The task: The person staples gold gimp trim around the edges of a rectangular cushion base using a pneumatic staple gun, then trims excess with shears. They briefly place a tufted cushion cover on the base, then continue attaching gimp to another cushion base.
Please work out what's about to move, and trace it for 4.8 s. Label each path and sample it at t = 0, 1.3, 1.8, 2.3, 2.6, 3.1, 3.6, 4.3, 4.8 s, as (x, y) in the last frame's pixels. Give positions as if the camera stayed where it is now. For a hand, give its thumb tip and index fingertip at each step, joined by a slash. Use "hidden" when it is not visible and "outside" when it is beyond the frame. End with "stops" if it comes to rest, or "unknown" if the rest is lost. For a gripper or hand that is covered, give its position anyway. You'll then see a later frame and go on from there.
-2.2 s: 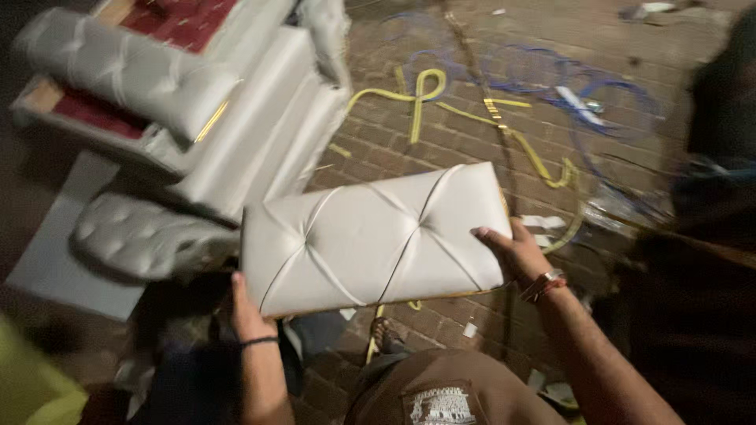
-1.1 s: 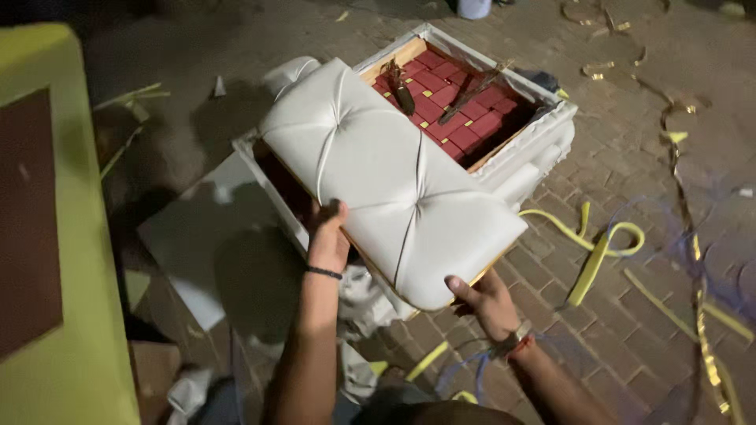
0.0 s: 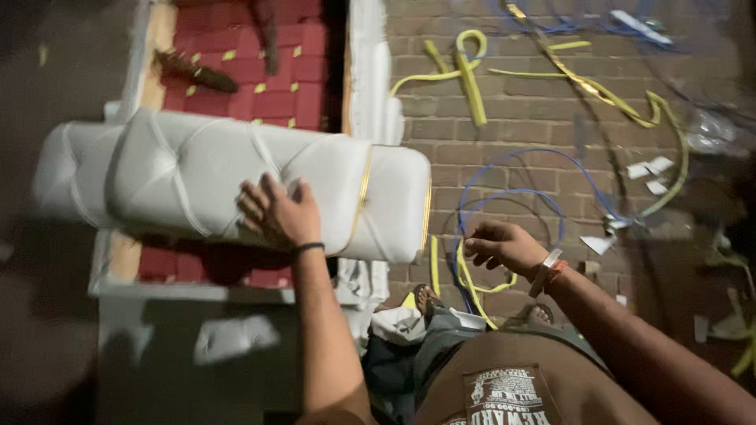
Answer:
left hand: (309, 183)/(268, 174) outside outside outside outside outside outside outside outside
right hand: (472, 243)/(471, 246) outside outside outside outside outside outside outside outside

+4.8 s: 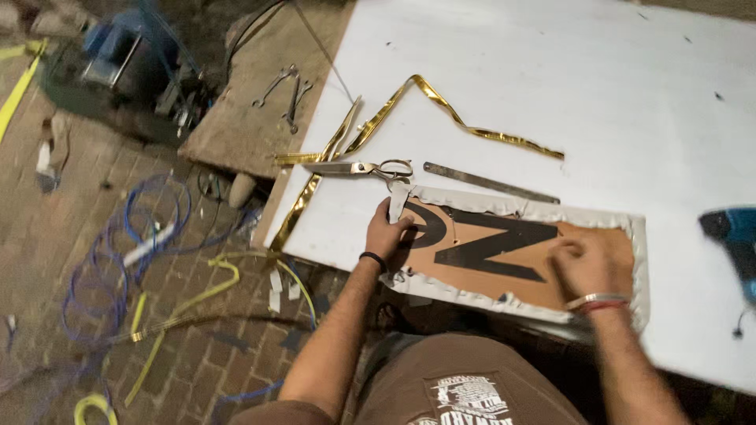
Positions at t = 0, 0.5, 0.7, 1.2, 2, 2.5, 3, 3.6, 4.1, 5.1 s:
large metal shears: (363, 169) (355, 165) (367, 175) (405, 179) (393, 182) (417, 190) (431, 148) (424, 141) stops
blue pneumatic staple gun: (735, 242) (735, 242) (735, 242) (735, 242) (735, 242) (735, 242) (743, 247) (752, 253) (684, 187) (397, 167)
long gold trim strip: (305, 198) (305, 198) (346, 136) (361, 141) (373, 174) (371, 200) (389, 208) (379, 214) (389, 209) (394, 222)
left hand: (408, 214)/(390, 196) (341, 189)/(342, 186) (343, 152)/(344, 151) (371, 134)/(363, 133) (376, 179)/(376, 183) (372, 202)/(373, 204) (386, 213)/(383, 213) (378, 216)/(372, 219) (381, 207)/(378, 210) (389, 221)/(387, 231)
right hand: (555, 249)/(552, 247) (402, 187)/(396, 174) (402, 190)/(394, 180) (435, 208)/(448, 199) (401, 237)/(410, 245) (419, 222)/(427, 230) (468, 175)/(473, 167) (687, 257)/outside (640, 191)/(661, 197) (415, 188)/(429, 182)

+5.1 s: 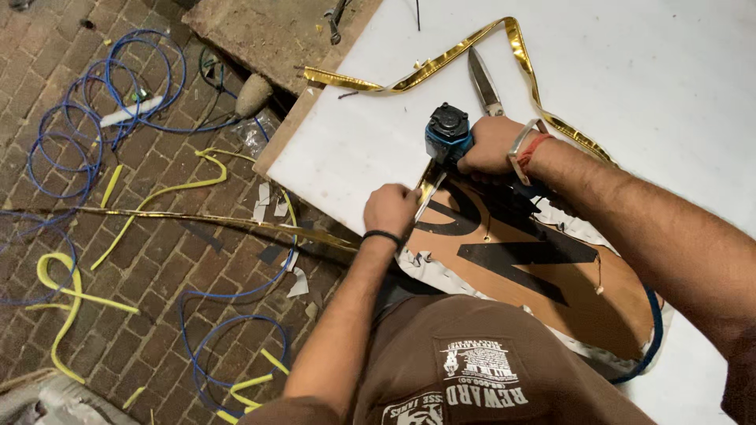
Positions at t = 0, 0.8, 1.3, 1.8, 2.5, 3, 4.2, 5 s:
white tufted cushion with brown lettered backing: (526, 262) (526, 262) (526, 262) (526, 262) (535, 299) (529, 293) stops
large metal shears: (489, 97) (489, 97) (489, 97) (489, 97) (489, 97) (489, 97) (492, 114) (555, 120)
blue pneumatic staple gun: (455, 139) (444, 168) (430, 187) (418, 210) (541, 244) (530, 249) stops
long gold trim strip: (423, 195) (408, 213) (405, 222) (400, 238) (422, 182) (407, 194) (392, 207) (388, 208)
left hand: (418, 192)/(411, 200) (402, 215)/(395, 220) (399, 223)/(395, 225) (394, 230)/(396, 227) (413, 201)/(408, 194) (395, 192)/(392, 195) (376, 222)/(366, 227) (378, 222)/(369, 219)
right hand: (463, 168)/(479, 164) (451, 190)/(469, 184) (442, 205)/(460, 193) (434, 225)/(453, 208) (525, 264)/(553, 257) (520, 269)/(542, 264) (501, 162)/(511, 127) (534, 160)/(581, 133)

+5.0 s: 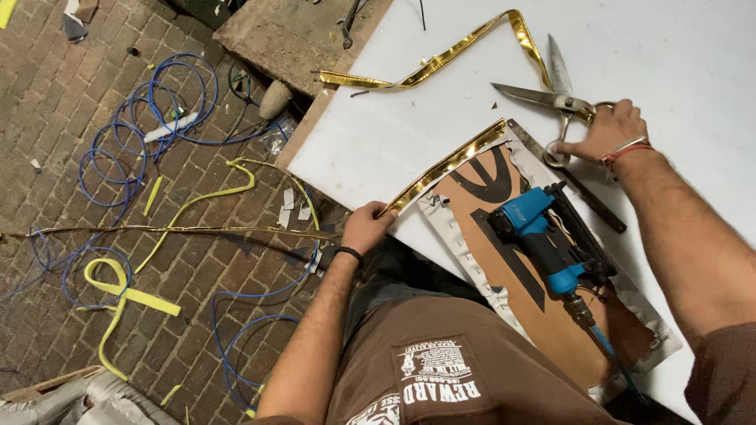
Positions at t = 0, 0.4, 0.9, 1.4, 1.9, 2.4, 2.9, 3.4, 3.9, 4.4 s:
large metal shears: (567, 104) (563, 126) (472, 240) (443, 215) (433, 209) (434, 210) (432, 206) (428, 206) (424, 211) (422, 219)
long gold trim strip: (404, 201) (420, 190) (416, 184) (414, 187) (415, 187) (414, 188) (414, 189) (407, 194) (401, 202) (400, 207)
left hand: (395, 214)/(387, 212) (407, 199)/(402, 205) (403, 185)/(402, 193) (403, 189)/(402, 197) (406, 190)/(403, 194) (404, 190)/(401, 194) (405, 192)/(403, 195) (397, 194)/(394, 195) (391, 201)/(390, 200) (391, 206)/(390, 207)
right hand: (549, 147)/(597, 118) (561, 162)/(589, 159) (503, 278)/(497, 292) (453, 239)/(460, 262) (443, 234)/(449, 259) (446, 234)/(459, 256) (441, 241)/(450, 260) (440, 242)/(459, 259) (442, 248)/(466, 262) (441, 257)/(463, 266)

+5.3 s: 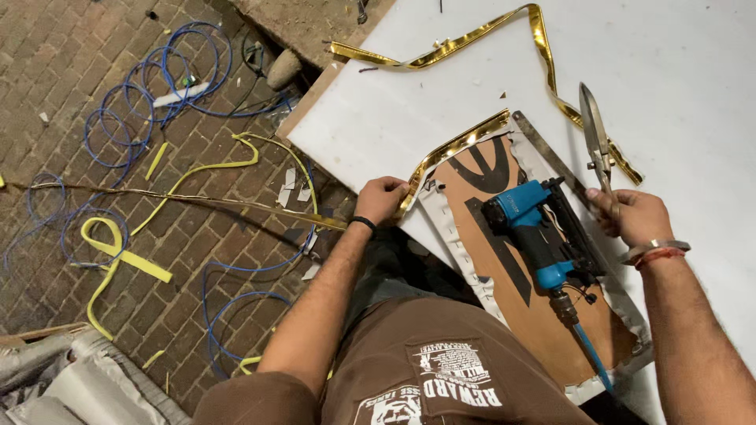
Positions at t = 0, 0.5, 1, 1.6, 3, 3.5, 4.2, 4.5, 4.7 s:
white tufted cushion with brown lettered backing: (532, 266) (524, 269) (461, 208) (446, 211) (423, 217) stops
large metal shears: (600, 157) (616, 168) stops
blue pneumatic staple gun: (539, 230) (539, 230) (473, 159) (549, 232) (573, 219) (565, 210) (563, 209) (576, 194) (560, 191)
long gold trim strip: (413, 187) (419, 162) (396, 80) (484, 85) (476, 189) (480, 190) (469, 186) (518, 195) (517, 193)
left hand: (405, 186)/(404, 184) (414, 166)/(410, 166) (388, 80)/(383, 86) (476, 86)/(481, 82) (529, 195)/(519, 194) (529, 194)/(518, 193) (517, 184)/(500, 185) (516, 189)/(508, 187) (515, 189)/(508, 188)
right hand: (589, 193)/(594, 208) (567, 230)/(585, 213) (455, 210)/(517, 161) (513, 255)/(551, 224) (545, 230)/(545, 236) (540, 223)/(540, 224) (534, 221)/(538, 225) (542, 211)/(543, 211) (532, 208)/(535, 215)

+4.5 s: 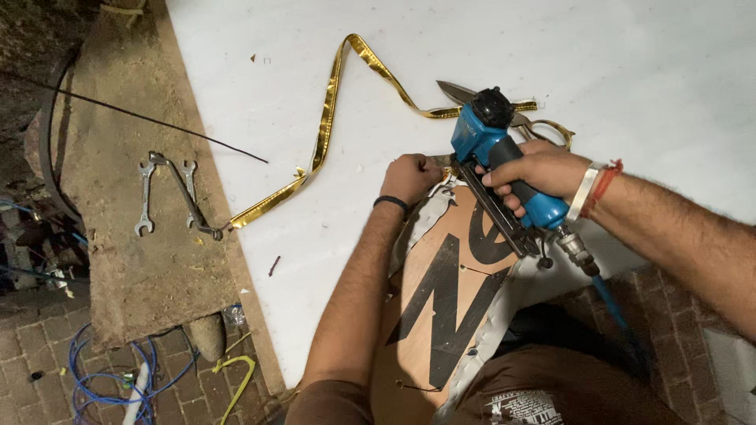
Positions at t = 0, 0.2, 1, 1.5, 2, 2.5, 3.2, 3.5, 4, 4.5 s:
white tufted cushion with brown lettered backing: (435, 305) (435, 305) (435, 305) (435, 305) (435, 305) (435, 305) (435, 305) (421, 309) (415, 309) (409, 324)
blue pneumatic staple gun: (504, 163) (492, 171) (485, 171) (479, 176) (473, 181) (522, 178) (514, 183) (505, 196) (479, 155) (492, 158)
long gold trim strip: (444, 174) (443, 174) (434, 188) (428, 191) (427, 196) (431, 188) (427, 192) (406, 209) (372, 223) (391, 225)
left hand: (438, 172)/(431, 176) (438, 174)/(433, 177) (427, 188)/(422, 192) (422, 198)/(417, 204) (421, 199)/(419, 203) (420, 200)/(416, 205) (419, 199)/(414, 204) (392, 217)/(387, 221) (358, 231)/(353, 236) (385, 235)/(377, 241)
right hand: (487, 183)/(484, 179) (476, 188)/(483, 187) (475, 197)/(479, 195) (470, 200)/(466, 196) (470, 208)/(474, 206) (508, 198)/(500, 192) (504, 207)/(497, 200) (497, 216)/(491, 209) (474, 180)/(468, 177) (471, 168)/(477, 169)

